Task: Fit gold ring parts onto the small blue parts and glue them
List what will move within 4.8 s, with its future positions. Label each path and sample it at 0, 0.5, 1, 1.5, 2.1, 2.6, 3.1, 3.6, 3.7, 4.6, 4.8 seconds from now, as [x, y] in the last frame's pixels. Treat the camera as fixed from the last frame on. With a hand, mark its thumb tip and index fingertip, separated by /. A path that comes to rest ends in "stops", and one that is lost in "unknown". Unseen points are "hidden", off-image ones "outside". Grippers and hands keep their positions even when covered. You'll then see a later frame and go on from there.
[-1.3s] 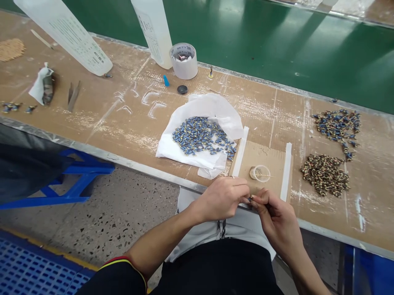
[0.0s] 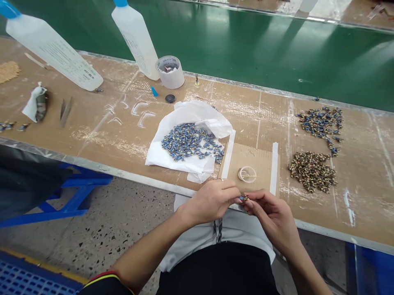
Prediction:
small blue part with gold ring: [243, 198] [243, 200] [243, 200] [247, 206] [248, 201] [248, 200] [246, 199] [246, 202] stops
left hand: [241, 199]/[236, 204] [238, 200]/[234, 208] [239, 200]/[234, 207] [246, 208]/[235, 212] [246, 204]/[238, 207] [247, 204]/[238, 208] [243, 200]/[238, 206] [237, 202]/[235, 209] [234, 203]/[233, 209] [241, 204]/[235, 211] [242, 204]/[234, 212]
right hand: [248, 202]/[245, 200] [246, 202]/[248, 212] [247, 201]/[247, 208] [253, 208]/[248, 201] [252, 205]/[250, 204] [252, 204]/[249, 204] [251, 203]/[249, 203] [249, 204]/[251, 211] [248, 205]/[251, 212] [250, 212]/[248, 199] [248, 212]/[245, 205]

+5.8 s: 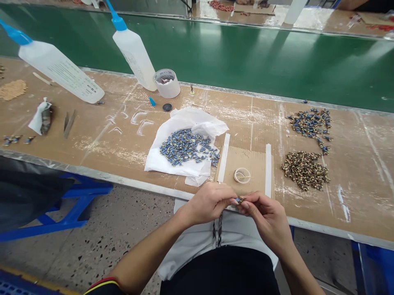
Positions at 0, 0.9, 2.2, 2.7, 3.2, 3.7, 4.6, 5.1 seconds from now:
small blue part with gold ring: [239, 200] [240, 198] [328, 153] [332, 134] hidden hidden hidden hidden
small blue part: hidden hidden hidden hidden hidden hidden [210, 156] [209, 166]
left hand: [236, 200]/[235, 207] [234, 199]/[232, 207] [208, 159]/[208, 158] [208, 158]/[206, 160] [206, 160]/[206, 159] [196, 158]/[197, 160] [206, 159]/[209, 164] [203, 171]/[210, 169]
right hand: [244, 203]/[241, 206] [243, 203]/[242, 208] [331, 155]/[327, 158] [330, 139]/[337, 129] [315, 125]/[323, 114] unknown

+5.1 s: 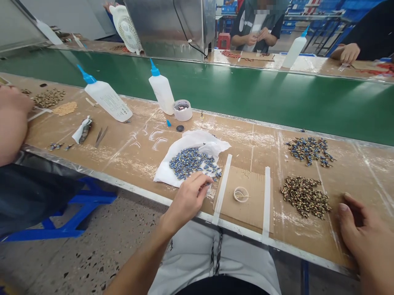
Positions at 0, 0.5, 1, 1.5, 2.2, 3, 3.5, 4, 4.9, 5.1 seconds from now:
small blue part: [212, 181] [228, 196] [230, 197] [228, 201] [233, 206] [235, 206] [234, 206] [235, 207] [230, 202] [231, 202]
thin wooden glue stick: [243, 196] [243, 196] [243, 196] [241, 194] [248, 203] [243, 206] [242, 206] [240, 207] [243, 194] [243, 194]
left hand: [206, 186]/[213, 185] [221, 199]/[230, 200] [226, 197]/[231, 197] [225, 201]/[231, 203] [233, 207]/[237, 209] [234, 207]/[238, 209] [234, 207]/[238, 209] [233, 207]/[237, 209] [228, 203]/[230, 205] [229, 203]/[231, 205]
right hand: [339, 206]/[344, 196] [321, 219]/[315, 210] [251, 201]/[250, 193] [244, 192]/[239, 192] [260, 203]/[257, 201] [250, 209]/[248, 205] [250, 210]/[246, 207] [248, 210]/[244, 208] [310, 213]/[309, 209] [315, 222]/[313, 217]

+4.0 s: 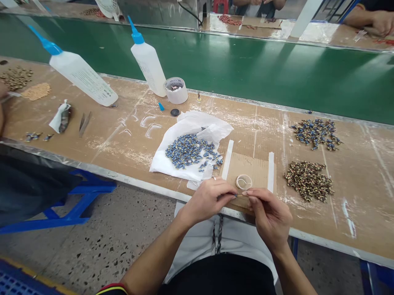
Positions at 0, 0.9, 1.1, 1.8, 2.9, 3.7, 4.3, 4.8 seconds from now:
small blue part: [236, 195] [231, 190] [233, 190] [234, 197] [237, 202] [233, 203] [239, 202] [237, 204]
small gold ring part: hidden hidden [309, 201] [289, 199] [242, 200] [236, 202] [243, 200] [241, 202]
thin wooden glue stick: [243, 195] [245, 182] stops
left hand: [235, 195]/[238, 198] [229, 191]/[232, 193] [230, 192]/[232, 193] [232, 200]/[235, 199] [237, 203]/[234, 206] [231, 202]/[228, 209] [237, 204]/[236, 205] [237, 203]/[233, 208]
right hand: [251, 198]/[247, 197] [314, 198]/[312, 194] [316, 206]/[314, 200] [294, 204]/[292, 200] [244, 208]/[242, 205] [238, 204]/[239, 213] [245, 203]/[244, 207] [244, 205]/[242, 209]

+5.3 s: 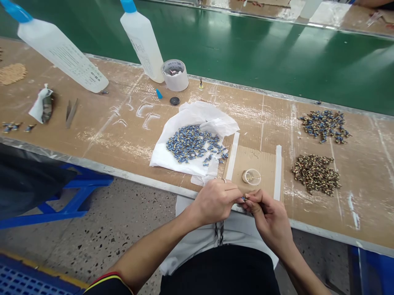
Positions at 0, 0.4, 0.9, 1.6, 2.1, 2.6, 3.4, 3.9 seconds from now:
small blue part: [244, 198] [244, 196] [282, 197] [332, 138] hidden hidden hidden hidden
small gold ring part: [247, 197] [247, 194] [286, 197] [336, 137] hidden hidden hidden hidden
small blue part: hidden hidden hidden [201, 165] [217, 176] [224, 179] [239, 188] [240, 190]
left hand: [242, 197]/[237, 203] [243, 197]/[240, 202] [219, 159]/[221, 161] [202, 166]/[199, 171] [212, 177]/[216, 182] [220, 178]/[223, 185] [239, 190]/[241, 190] [240, 191]/[241, 193]
right hand: [249, 201]/[247, 207] [249, 200]/[246, 202] [291, 204]/[288, 202] [334, 137]/[332, 138] [352, 143]/[344, 144] unknown

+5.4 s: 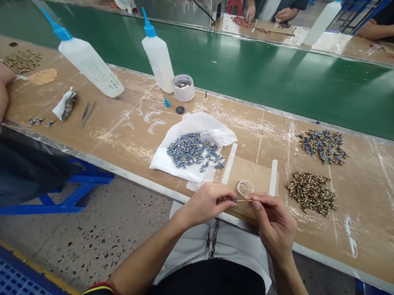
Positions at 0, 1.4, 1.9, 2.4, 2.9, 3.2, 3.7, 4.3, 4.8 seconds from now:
small gold ring part: hidden hidden hidden [303, 203] [296, 206] [293, 206] [242, 206] [240, 202] [237, 206]
thin wooden glue stick: [244, 201] [248, 188] stops
left hand: [236, 204]/[237, 205] [232, 203]/[233, 204] [230, 200]/[229, 201] [230, 202]/[228, 204] [230, 203]/[228, 205] [231, 204]/[232, 206] [231, 205]/[233, 208] [236, 204]/[234, 208] [229, 204]/[227, 211]
right hand: [254, 206]/[253, 201] [257, 192]/[254, 190] [300, 205]/[301, 196] [308, 210]/[301, 205] [303, 214]/[295, 208] [295, 212]/[290, 205] [246, 210]/[242, 206] [242, 210]/[240, 205] [238, 213]/[236, 215]

